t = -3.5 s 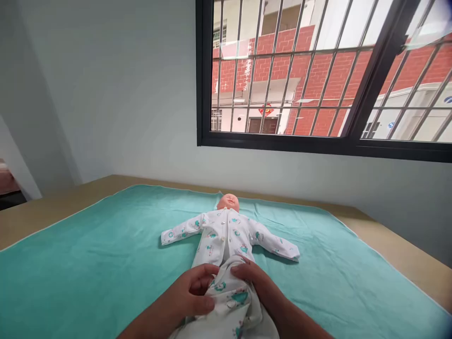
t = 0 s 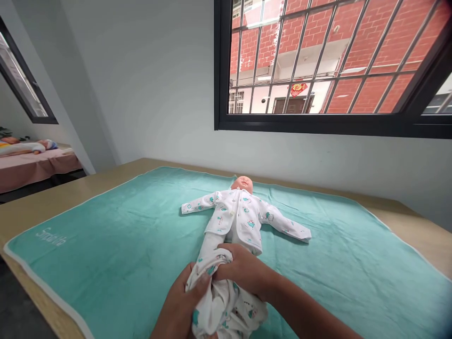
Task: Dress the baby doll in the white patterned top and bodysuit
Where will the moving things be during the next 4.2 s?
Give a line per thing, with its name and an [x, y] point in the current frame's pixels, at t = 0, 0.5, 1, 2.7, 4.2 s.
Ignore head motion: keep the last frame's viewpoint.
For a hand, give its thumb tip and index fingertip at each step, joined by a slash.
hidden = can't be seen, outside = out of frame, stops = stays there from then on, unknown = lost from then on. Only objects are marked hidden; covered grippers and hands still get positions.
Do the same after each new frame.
white patterned baby pants: [222, 301] [220, 308] [201, 328] [205, 280] [224, 247]
left hand: [214, 273]/[212, 268] [199, 286]/[195, 288] [191, 320]/[185, 298] unknown
right hand: [214, 277]/[210, 270] [216, 290]/[212, 277] [205, 311]/[198, 284] [223, 307]/[206, 271] [251, 265]/[251, 255]

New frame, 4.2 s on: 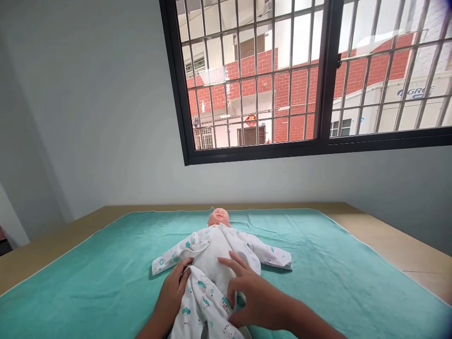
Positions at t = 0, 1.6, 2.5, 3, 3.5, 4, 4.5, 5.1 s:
white patterned baby pants: [203, 311] [220, 277] [224, 287] [222, 269] [220, 266] [221, 277] [220, 283] [220, 290]
left hand: [191, 268]/[195, 261] [202, 256]/[206, 247] [202, 274]/[205, 250] [203, 249]/[201, 257] [203, 246]/[204, 251] [205, 251]/[203, 253] [199, 241]/[195, 246] [202, 251]/[201, 251]
right hand: [235, 328]/[234, 313] [240, 252]/[235, 253] [237, 254]/[233, 243] [238, 242]/[236, 247] [237, 243]/[241, 251] [237, 244]/[236, 248] [236, 237]/[236, 244] [236, 243]/[236, 246]

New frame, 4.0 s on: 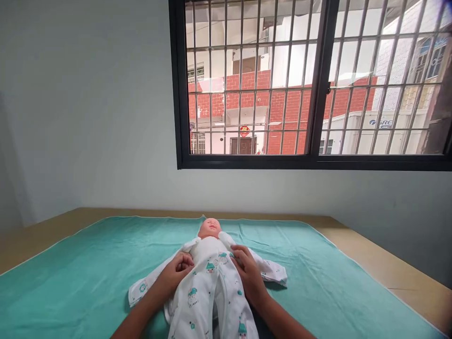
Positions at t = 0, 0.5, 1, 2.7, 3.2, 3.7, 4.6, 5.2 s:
white patterned baby pants: [213, 297] [212, 304] [212, 312] [222, 302] [218, 309] [217, 302] [216, 300] [216, 305]
left hand: [197, 266]/[194, 267] [190, 253]/[186, 260] [194, 266]/[192, 266] [196, 276]/[187, 271] [193, 260]/[194, 263] [195, 256]/[194, 259] [199, 249]/[198, 251] [200, 242]/[196, 248]
right hand: [232, 258]/[231, 262] [231, 250]/[230, 257] [231, 257]/[231, 259] [229, 266]/[229, 262] [235, 256]/[234, 260] [232, 255]/[235, 256] [226, 246]/[227, 250] [230, 246]/[232, 253]

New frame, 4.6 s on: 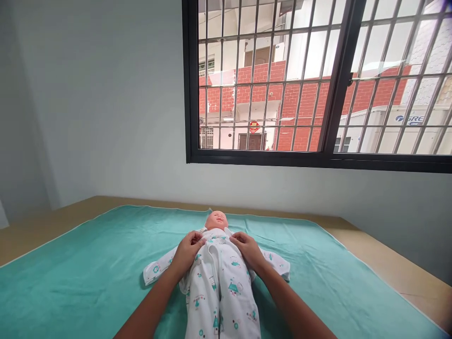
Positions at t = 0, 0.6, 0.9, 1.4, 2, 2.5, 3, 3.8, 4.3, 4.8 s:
white patterned baby pants: [220, 287] [220, 292] [220, 295] [218, 298] [220, 289] [222, 280] [221, 280] [225, 279] [231, 286] [228, 287]
baby doll: [218, 245] [218, 245] [218, 245] [218, 245] [218, 245] [219, 239] [218, 238] [218, 235] [222, 236] [218, 240]
left hand: [205, 239]/[204, 241] [207, 232]/[203, 238] [205, 232]/[204, 240] [204, 235]/[201, 235] [198, 265]/[196, 264] [206, 257]/[207, 254] [204, 251]/[198, 248] [206, 249]/[209, 245] [210, 253]/[211, 245] [209, 250]/[210, 245]
right hand: [231, 238]/[232, 243] [235, 239]/[237, 245] [234, 239]/[236, 246] [233, 236]/[235, 243] [235, 246]/[242, 260] [239, 262]/[234, 258] [235, 261]/[231, 253] [234, 247]/[233, 243] [235, 248]/[235, 247] [238, 246]/[239, 246]

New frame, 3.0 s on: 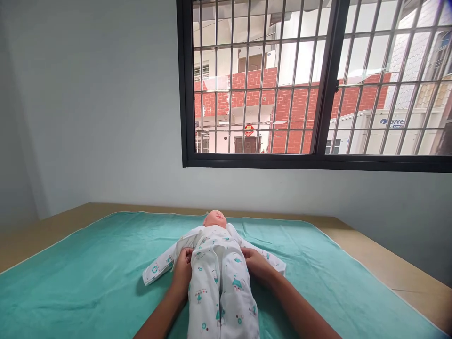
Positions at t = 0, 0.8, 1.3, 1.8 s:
white patterned baby pants: [220, 285] [224, 285] [230, 291] [228, 292]
left hand: [202, 257]/[197, 254] [204, 254]/[207, 250] stops
right hand: [234, 266]/[229, 258] [232, 251]/[232, 247] [233, 252]/[233, 251] [236, 250]/[237, 250]

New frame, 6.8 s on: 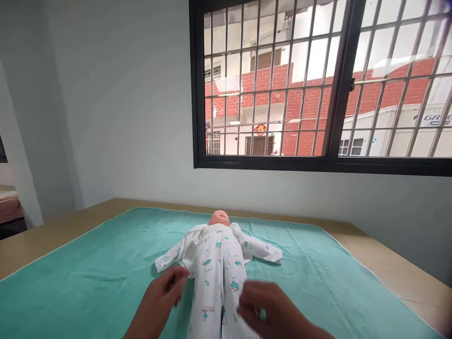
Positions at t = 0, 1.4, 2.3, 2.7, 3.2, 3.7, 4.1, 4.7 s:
white patterned baby pants: [219, 278] [221, 267] [221, 274] stops
left hand: [184, 276]/[186, 274] [197, 241]/[198, 243] [196, 247]/[201, 243] [197, 249]/[201, 243] [196, 246]/[199, 243] [193, 245]/[195, 237] [192, 239]/[187, 238] [195, 230]/[193, 232]
right hand: [237, 284]/[239, 297] [235, 237]/[238, 240] [238, 250]/[237, 252] [239, 248]/[238, 250] [241, 244]/[239, 246] [241, 244]/[239, 237] [241, 238]/[243, 239] [242, 224]/[244, 228]

